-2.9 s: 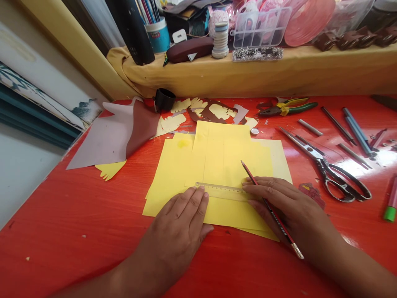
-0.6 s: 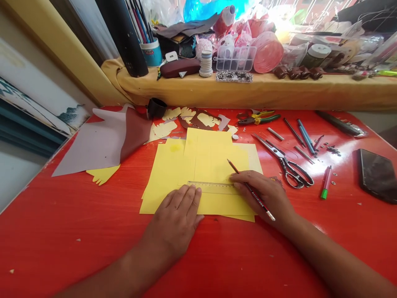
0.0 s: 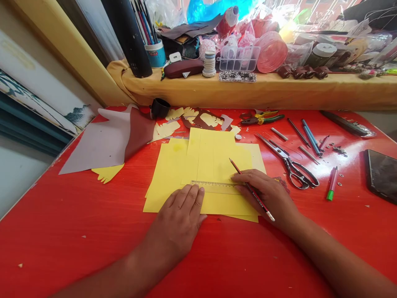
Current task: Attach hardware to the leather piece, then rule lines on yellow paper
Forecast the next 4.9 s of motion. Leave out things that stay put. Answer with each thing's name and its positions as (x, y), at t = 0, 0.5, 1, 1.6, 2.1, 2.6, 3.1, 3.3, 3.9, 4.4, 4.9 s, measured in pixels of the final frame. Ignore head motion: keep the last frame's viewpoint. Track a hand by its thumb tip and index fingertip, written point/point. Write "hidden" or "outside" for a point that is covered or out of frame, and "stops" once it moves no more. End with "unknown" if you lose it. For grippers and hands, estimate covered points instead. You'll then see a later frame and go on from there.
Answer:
red pencil with eraser: (251, 190) (252, 190) (251, 189) (252, 189) (256, 188) (236, 167) (222, 168) stops
right hand: (241, 183)/(232, 182) (241, 184)/(232, 181) (240, 184)/(232, 181) (239, 185)/(232, 182) (243, 182)/(234, 180) (219, 163)/(215, 180) (207, 165)/(205, 181) (206, 166)/(204, 180) stops

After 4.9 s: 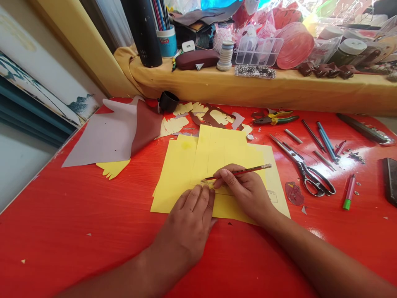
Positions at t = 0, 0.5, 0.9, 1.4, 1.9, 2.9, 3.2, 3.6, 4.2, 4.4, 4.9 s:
red pencil with eraser: (236, 172) (236, 173) (236, 173) (236, 174) (237, 173) (241, 177) (257, 180) (267, 181) (272, 180) stops
right hand: (220, 169)/(215, 180) (219, 170)/(213, 180) (220, 170)/(215, 180) (220, 170)/(214, 181) (220, 170)/(215, 179) (225, 174)/(221, 190) (239, 175)/(234, 191) (248, 176)/(241, 192) (254, 173)/(247, 191) stops

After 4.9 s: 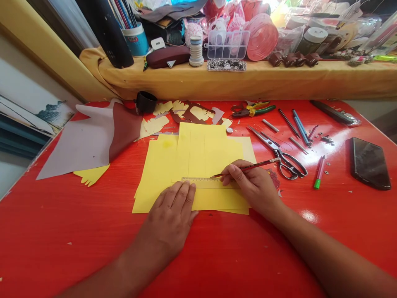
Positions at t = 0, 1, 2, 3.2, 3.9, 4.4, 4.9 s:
right hand: (228, 165)/(224, 182) (229, 163)/(224, 181) (230, 163)/(224, 180) (229, 163)/(224, 179) (230, 163)/(224, 178) (239, 158)/(230, 169) (235, 165)/(226, 166)

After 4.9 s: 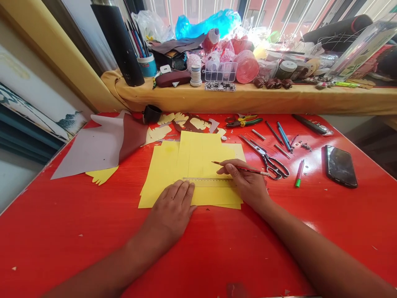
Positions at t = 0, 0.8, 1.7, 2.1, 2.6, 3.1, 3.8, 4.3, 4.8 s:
red pencil with eraser: (240, 168) (235, 173) stops
clear plastic ruler: (210, 182) (208, 184) (209, 182) (209, 181) (210, 208) (199, 211) stops
left hand: (193, 201)/(193, 184) (195, 202)/(193, 186) (199, 204)/(193, 184) (198, 200)/(191, 181) (200, 204)/(199, 186) (203, 206)/(201, 186) (201, 202)/(203, 186) stops
right hand: (227, 164)/(220, 166) (222, 169)/(216, 170) (221, 171)/(215, 172) (222, 171)/(216, 174) (221, 172)/(215, 175) (224, 168)/(216, 175) stops

